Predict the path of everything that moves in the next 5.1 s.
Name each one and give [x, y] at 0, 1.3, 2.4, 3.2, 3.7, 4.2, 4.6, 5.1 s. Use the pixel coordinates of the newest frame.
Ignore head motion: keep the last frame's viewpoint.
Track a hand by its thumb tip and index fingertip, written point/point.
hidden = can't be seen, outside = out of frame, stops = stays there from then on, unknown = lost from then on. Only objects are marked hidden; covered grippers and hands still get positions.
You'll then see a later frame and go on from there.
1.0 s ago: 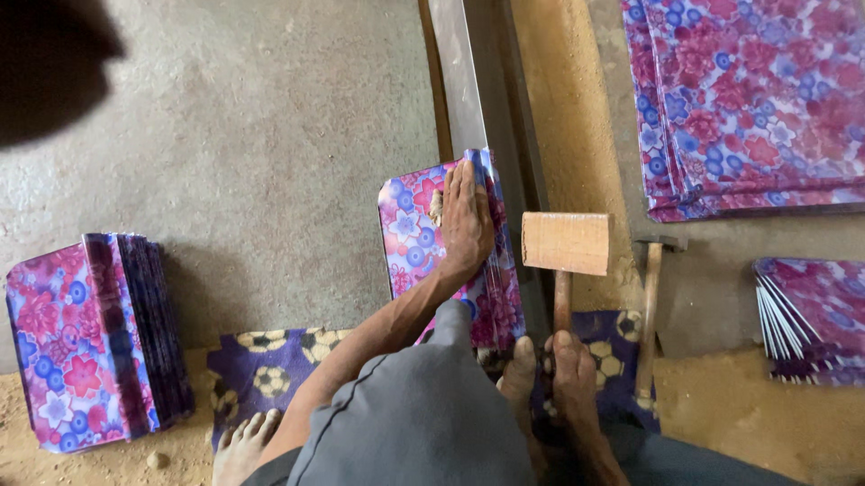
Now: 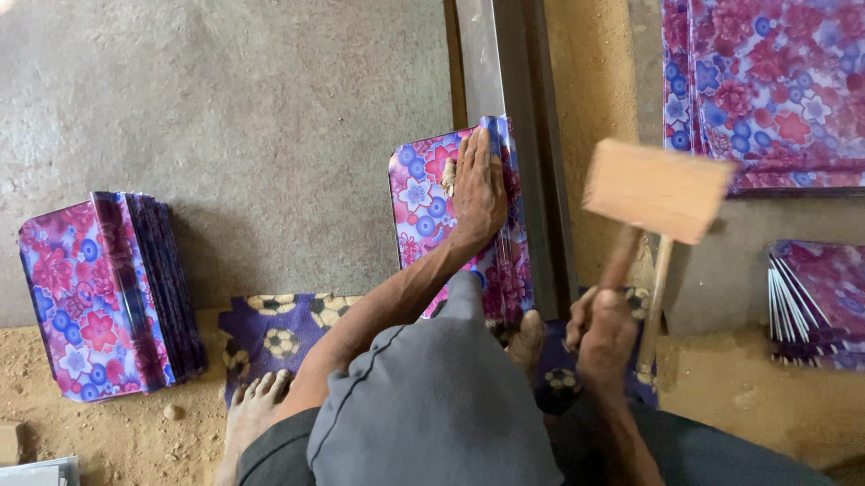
floral printed metal sheet: [453, 223] [456, 227] [450, 151] stops
wooden mallet: [649, 209] [638, 178] [843, 220] [660, 200] [702, 260] [564, 213] [705, 157] [618, 94]
left hand: [494, 159]/[481, 130] [494, 161]/[482, 133] [494, 156]/[484, 126] [491, 159]/[483, 130] [491, 159]/[483, 131] [485, 123]/[484, 103] stops
right hand: [616, 295]/[590, 300] [612, 264]/[586, 281] [670, 271]/[635, 270] [632, 280]/[609, 292] [597, 321]/[589, 324] [603, 280]/[582, 300] [620, 237]/[592, 249] [580, 177]/[563, 200]

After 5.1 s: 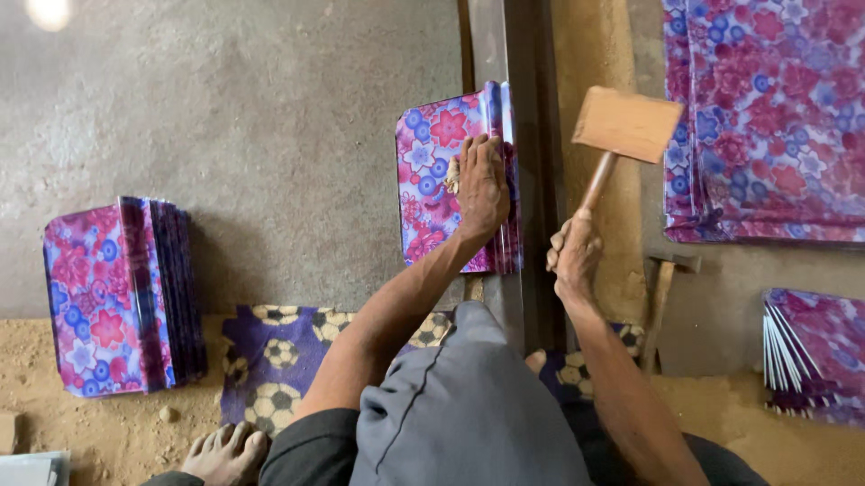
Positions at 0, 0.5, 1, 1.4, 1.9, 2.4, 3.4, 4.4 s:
floral printed metal sheet: [457, 182] [470, 195] [468, 191] [468, 188] [443, 224] [455, 268] stops
wooden mallet: [620, 139] [684, 89] [706, 243] [602, 280] [596, 289] stops
metal hammer with wooden handle: [660, 300] [660, 300] [660, 300] [660, 300] [774, 374] [821, 298] [691, 217] [641, 269]
left hand: [494, 156]/[495, 140] [530, 180]/[500, 141] [530, 183]/[501, 142] [531, 185]/[515, 129] [466, 168]/[464, 146] [521, 215]/[495, 207] [525, 217]/[500, 209] [526, 218]/[501, 210]
right hand: [582, 213]/[564, 233] [617, 179]/[589, 196] [618, 299]/[592, 311] [593, 343]/[583, 357] [630, 338]/[651, 341] [628, 379]/[634, 375] [598, 347]/[580, 364] [664, 328]/[685, 317]

